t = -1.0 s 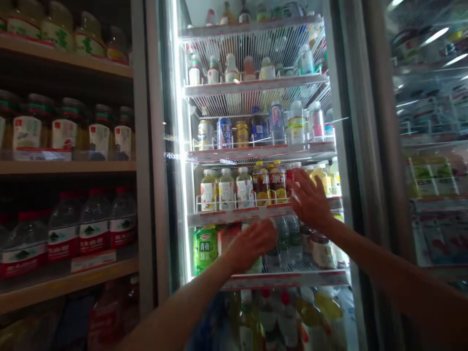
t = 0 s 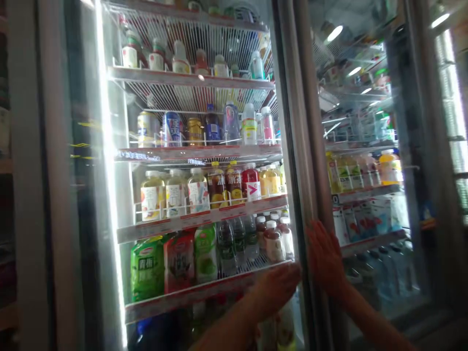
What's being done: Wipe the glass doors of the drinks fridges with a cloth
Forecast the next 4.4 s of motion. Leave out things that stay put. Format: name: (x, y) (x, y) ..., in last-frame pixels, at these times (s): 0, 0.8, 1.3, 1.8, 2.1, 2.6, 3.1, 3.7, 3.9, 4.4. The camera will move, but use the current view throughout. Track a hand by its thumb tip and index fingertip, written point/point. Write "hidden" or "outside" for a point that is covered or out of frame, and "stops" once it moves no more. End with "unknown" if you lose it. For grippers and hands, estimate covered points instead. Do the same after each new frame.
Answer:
small white wiping cloth: (294, 271) (212, 235) (191, 282) (125, 275) (124, 288) (96, 244) (148, 238) (91, 226) (145, 231) (159, 221)
left hand: (291, 286)/(298, 277) (207, 272)/(221, 259) (178, 304)/(193, 292) (127, 300)/(143, 283) (123, 304)/(142, 285) (119, 264)/(118, 245) (146, 250)/(155, 233) (122, 239)/(118, 220) (154, 243)/(155, 223) (155, 264)/(132, 238)
right hand: (310, 245)/(307, 227) (260, 258)/(252, 241) (221, 266)/(206, 248) (212, 271)/(192, 257) (205, 273)/(183, 259) (202, 266)/(183, 248) (210, 254)/(196, 236) (212, 255)/(198, 236) (207, 257)/(192, 238) (150, 248)/(142, 232)

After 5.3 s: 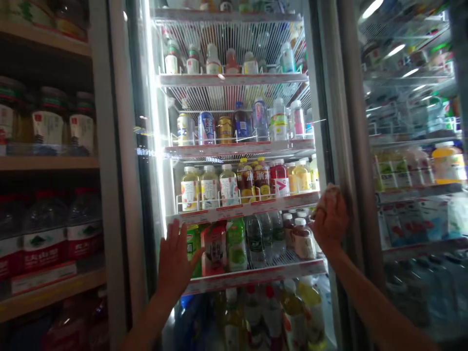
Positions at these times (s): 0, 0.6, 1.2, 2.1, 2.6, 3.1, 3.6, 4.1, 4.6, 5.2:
small white wiping cloth: (331, 194) (290, 191) (251, 195) (184, 208) (232, 191) (261, 181) (268, 172) (239, 172) (249, 160) (264, 127)
left hand: (203, 246)/(184, 224) (204, 247)/(186, 225) (181, 243)/(157, 223) (155, 244)/(131, 220) (194, 214)/(172, 190) (206, 212)/(189, 188) (213, 211)/(197, 188) (198, 202)/(180, 180) (184, 187)/(166, 166) (180, 186)/(159, 160)
right hand: (320, 207)/(325, 189) (282, 210)/(285, 190) (243, 216)/(240, 197) (196, 225)/(176, 214) (233, 210)/(224, 193) (263, 198)/(254, 183) (275, 189)/(266, 174) (247, 187)/(234, 173) (251, 177)/(242, 160) (259, 143)/(255, 123)

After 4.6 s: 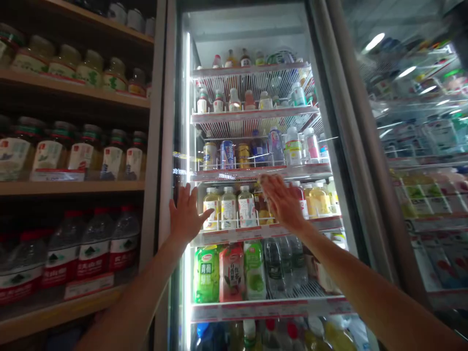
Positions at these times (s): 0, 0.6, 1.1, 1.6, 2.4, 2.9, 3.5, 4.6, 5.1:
small white wiping cloth: (269, 184) (283, 155) (241, 151) (193, 159) (196, 228) (236, 196) (269, 195) (344, 224) (307, 238)
left hand: (210, 207)/(196, 188) (206, 206)/(190, 182) (197, 206)/(184, 186) (151, 209)/(132, 187) (180, 240)/(171, 212) (207, 233)/(195, 207) (233, 232)/(216, 207) (249, 253)/(234, 230) (247, 276)/(241, 253)
right hand: (270, 200)/(263, 184) (278, 169)/(274, 152) (235, 165)/(230, 147) (194, 174)/(181, 157) (209, 236)/(185, 228) (243, 214)/(229, 199) (272, 216)/(261, 200) (342, 241)/(339, 224) (307, 264)/(297, 244)

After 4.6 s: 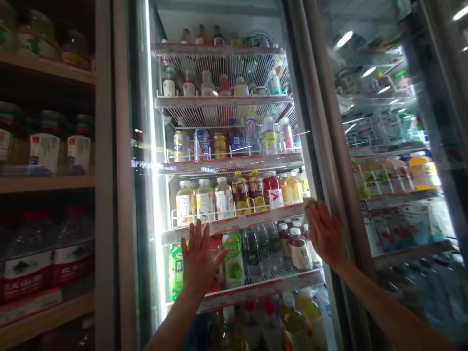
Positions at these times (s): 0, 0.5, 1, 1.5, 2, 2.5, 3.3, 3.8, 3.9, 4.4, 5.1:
small white wiping cloth: (312, 209) (280, 225) (239, 241) (207, 289) (166, 274) (194, 254) (276, 245) (324, 259) (327, 262) (318, 224) (275, 213)
left hand: (224, 245)/(207, 224) (223, 268)/(215, 246) (213, 287)/(206, 265) (181, 305)/(169, 280) (137, 322)/(128, 291) (148, 321)/(140, 291) (225, 292)/(217, 268) (234, 284)/(230, 263) (234, 281)/(230, 260) (225, 247)/(215, 227) (228, 245)/(222, 225)
right hand: (311, 225)/(308, 209) (280, 248)/(271, 231) (245, 266)/(234, 250) (217, 298)/(197, 289) (173, 293)/(152, 281) (198, 285)/(183, 269) (280, 272)/(272, 256) (321, 277)/(320, 259) (322, 277)/(323, 260) (315, 236)/(317, 219) (275, 228)/(274, 210)

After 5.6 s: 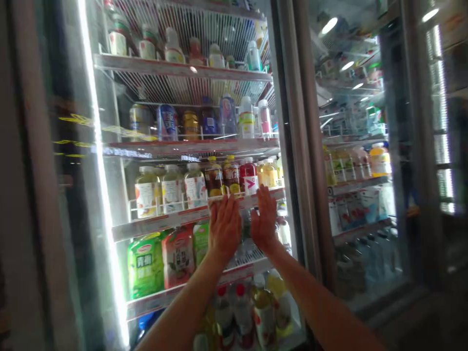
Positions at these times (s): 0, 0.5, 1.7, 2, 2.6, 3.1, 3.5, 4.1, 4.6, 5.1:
small white wiping cloth: (225, 203) (206, 212) (176, 253) (197, 261) (156, 278) (119, 258) (170, 254) (161, 237) (207, 248) (221, 231)
left hand: (238, 217)/(242, 200) (217, 226)/(221, 210) (181, 269)/(187, 254) (191, 275)/(200, 260) (160, 293)/(170, 276) (144, 266)/(143, 250) (172, 272)/(181, 261) (171, 253)/(176, 238) (200, 258)/(212, 248) (221, 237)/(232, 227)
right hand: (252, 212)/(255, 190) (250, 210)/(249, 192) (252, 215)/(253, 197) (248, 220)/(253, 202) (248, 222)/(250, 204) (243, 234)/(246, 215) (243, 236)/(246, 217) (243, 236)/(246, 218) (244, 237)/(246, 217) (256, 243)/(254, 224)

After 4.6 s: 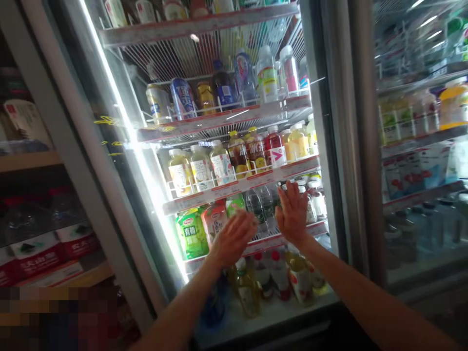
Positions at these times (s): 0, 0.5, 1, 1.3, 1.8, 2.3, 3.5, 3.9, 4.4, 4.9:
small white wiping cloth: (244, 218) (255, 203) (268, 160) (318, 178) (330, 186) (287, 200) (207, 228) (197, 243) (165, 197) (123, 177)
left hand: (238, 227)/(249, 218) (255, 208)/(266, 198) (278, 183)/(287, 170) (319, 184)/(327, 174) (334, 206)/(340, 196) (291, 227)/(300, 215) (201, 243)/(212, 233) (191, 249)/(198, 238) (174, 208)/(172, 190) (163, 183)/(152, 165)
right hand: (279, 207)/(280, 188) (292, 213)/(291, 193) (324, 208)/(322, 188) (349, 206)/(351, 184) (367, 206)/(369, 184) (326, 222)/(323, 202) (260, 213)/(247, 200) stops

